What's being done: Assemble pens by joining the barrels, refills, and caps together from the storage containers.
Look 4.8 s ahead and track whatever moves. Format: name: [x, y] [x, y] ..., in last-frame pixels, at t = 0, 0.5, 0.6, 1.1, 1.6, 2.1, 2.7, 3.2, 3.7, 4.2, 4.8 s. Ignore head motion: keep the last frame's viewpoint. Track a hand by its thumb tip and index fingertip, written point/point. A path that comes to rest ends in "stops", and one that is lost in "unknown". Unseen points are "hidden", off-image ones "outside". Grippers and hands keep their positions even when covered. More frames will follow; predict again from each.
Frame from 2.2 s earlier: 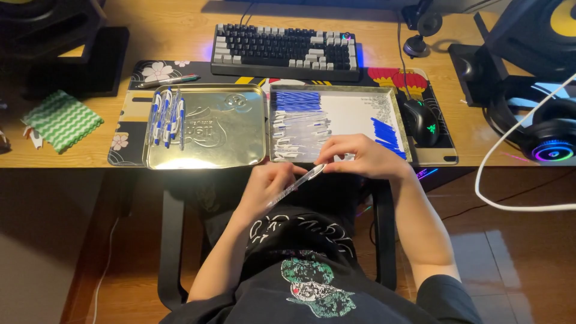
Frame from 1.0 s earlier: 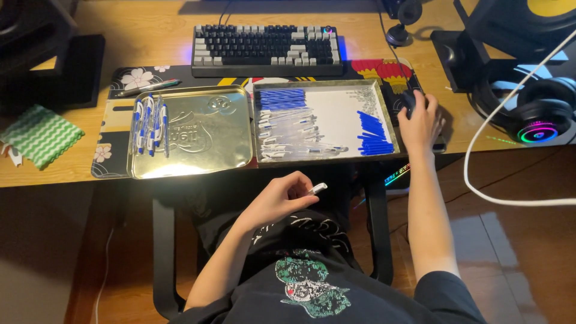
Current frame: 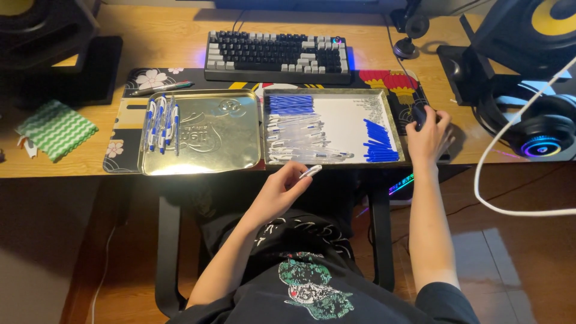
clear pen barrel with white clip: [304, 175] [309, 175] [311, 175] [310, 174] [311, 176] [312, 178] [316, 186] [315, 185] [312, 185] [310, 176] [308, 176]
black computer mouse: [421, 118] [420, 117] [419, 117] [419, 118] [408, 118] [398, 116] [396, 113] [395, 113] [406, 117] [409, 117] [415, 127]
left hand: [309, 181]/[308, 176] [306, 178]/[312, 175] [309, 182]/[312, 174] [308, 181]/[312, 175] [309, 181]/[313, 175] [309, 182]/[315, 177] [315, 194]/[315, 183] [312, 189]/[315, 187] [311, 194]/[310, 182] [306, 184]/[308, 177] [305, 181]/[310, 176]
right hand: [415, 125]/[425, 109] [413, 125]/[424, 111] [412, 125]/[423, 111] [413, 125]/[424, 111] [404, 125]/[412, 109] [397, 121]/[402, 104] [395, 119]/[399, 103] [393, 121]/[399, 102] [401, 123]/[416, 107] [409, 111]/[424, 98] [338, 144]/[339, 142]

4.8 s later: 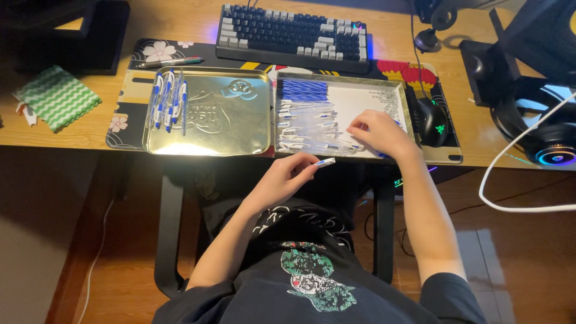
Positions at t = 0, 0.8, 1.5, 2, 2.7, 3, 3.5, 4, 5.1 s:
clear pen barrel with white clip: [319, 164] [317, 164] [323, 170] [320, 168] [312, 158] [314, 155] [320, 163] [325, 166] [296, 156]
left hand: [315, 169]/[320, 164] [313, 168]/[318, 164] [318, 173]/[323, 170] [316, 172]/[321, 168] [309, 163]/[320, 150] [313, 163]/[321, 150] [320, 170]/[326, 159] [322, 173]/[330, 163] [290, 144]/[286, 135]
right hand: [350, 133]/[351, 131] [363, 151]/[362, 149] [385, 99]/[388, 101] [389, 93]/[387, 96] [398, 94]/[398, 93] [341, 155]/[338, 143] [335, 161]/[333, 160] [343, 163]/[341, 162] [445, 98]/[461, 92]

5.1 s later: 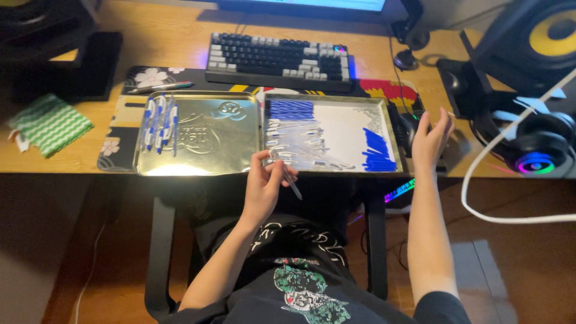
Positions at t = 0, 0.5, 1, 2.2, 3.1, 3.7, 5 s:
clear pen barrel with white clip: [286, 175] [294, 187] [312, 194] [258, 154] [275, 166] [275, 173] [262, 166]
black computer mouse: [409, 131] [399, 125] [397, 120] [387, 119] [403, 128] stops
blue ink refill: hidden hidden hidden hidden [295, 115] [314, 144] hidden
left hand: [279, 164]/[275, 155] [293, 168]/[289, 149] [314, 199]/[319, 187] [245, 148]/[245, 136] [281, 170]/[283, 157] [291, 171]/[295, 167] [275, 163]/[266, 141]
right hand: [426, 115]/[441, 109] [398, 128]/[404, 112] [396, 123]/[401, 110] [394, 105]/[387, 104] [313, 110]/[314, 110] [336, 121]/[335, 122] [367, 162]/[369, 156]

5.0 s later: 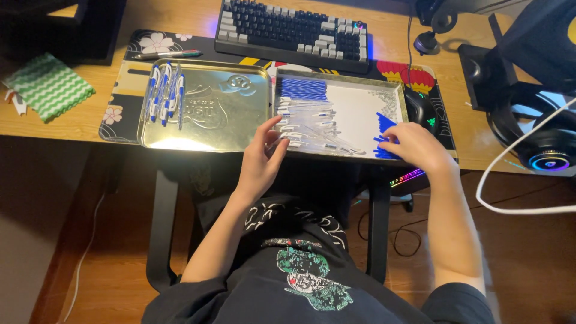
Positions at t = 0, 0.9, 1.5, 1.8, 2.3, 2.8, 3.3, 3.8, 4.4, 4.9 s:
clear pen barrel with white clip: [273, 144] [299, 164] [303, 161] [304, 161] [284, 157] [280, 160] [281, 160] [285, 162] [274, 167] [275, 153]
black computer mouse: [421, 113] [421, 113] [421, 113] [421, 113] [421, 113] [419, 107] [417, 108] [410, 106] [427, 106] [423, 109]
blue pen cap: [382, 139] [322, 158] [325, 154] [322, 156] [281, 131] [259, 137] hidden hidden [263, 123] [250, 132]
left hand: [286, 142]/[279, 118] [311, 160]/[319, 155] [316, 161]/[320, 154] [316, 162]/[318, 154] [282, 137]/[288, 135] [247, 127]/[268, 147] [260, 133]/[272, 129] [261, 130]/[267, 132] [260, 124]/[278, 124] [244, 124]/[267, 139]
right hand: [380, 147]/[382, 140] [325, 157]/[328, 150] [333, 152]/[335, 145] [330, 156]/[328, 150] [429, 93]/[426, 92] [410, 113]/[428, 97] [411, 116]/[428, 98] [405, 115]/[413, 97] [417, 112]/[430, 97] [413, 115]/[426, 100]

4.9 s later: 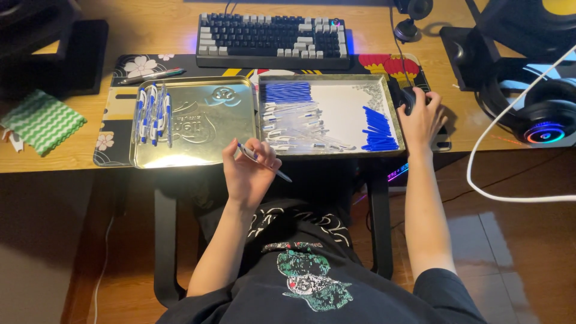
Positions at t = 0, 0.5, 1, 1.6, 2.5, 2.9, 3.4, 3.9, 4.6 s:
clear pen barrel with white clip: [266, 164] [273, 169] [271, 170] [268, 172] [177, 112] [171, 105] [169, 95] [170, 89] [200, 98]
blue pen cap: [239, 146] [240, 143] [241, 139] [240, 144] [185, 102] [177, 98] [174, 89] [171, 81] hidden
left hand: [233, 139]/[257, 151] [239, 140]/[257, 152] [234, 140]/[252, 156] [234, 135]/[257, 152] [182, 117]/[181, 115] [170, 112]/[169, 115] [167, 105]/[169, 109] [171, 98]/[165, 95] [202, 99]/[199, 96]

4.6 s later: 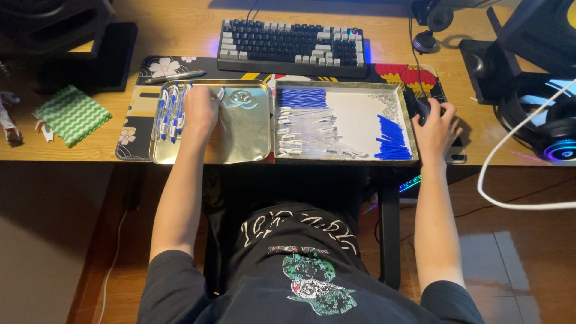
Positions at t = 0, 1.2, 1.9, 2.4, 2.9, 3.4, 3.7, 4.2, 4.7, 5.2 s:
clear pen barrel with white clip: [217, 101] hidden [184, 107] stops
clear pen barrel with white clip: hidden hidden [270, 102] [283, 161] [306, 185] [311, 171] [313, 171] [309, 165] [305, 156] [307, 157]
left hand: [218, 102]/[216, 99] [199, 95]/[196, 93] [267, 108]/[267, 102] [283, 143]/[291, 149] [315, 177]/[317, 186] [314, 176]/[316, 184] [316, 178]/[318, 185] [311, 171]/[313, 177] [304, 165]/[311, 149] [305, 167]/[312, 150]
right hand: [418, 118]/[430, 102] [313, 112]/[314, 108] [313, 107]/[310, 103] [360, 105]/[364, 104] [374, 108]/[375, 114] [372, 108]/[371, 111] [370, 93]/[373, 95] [350, 96]/[352, 95] [315, 158]/[310, 157] [318, 149]/[310, 145]

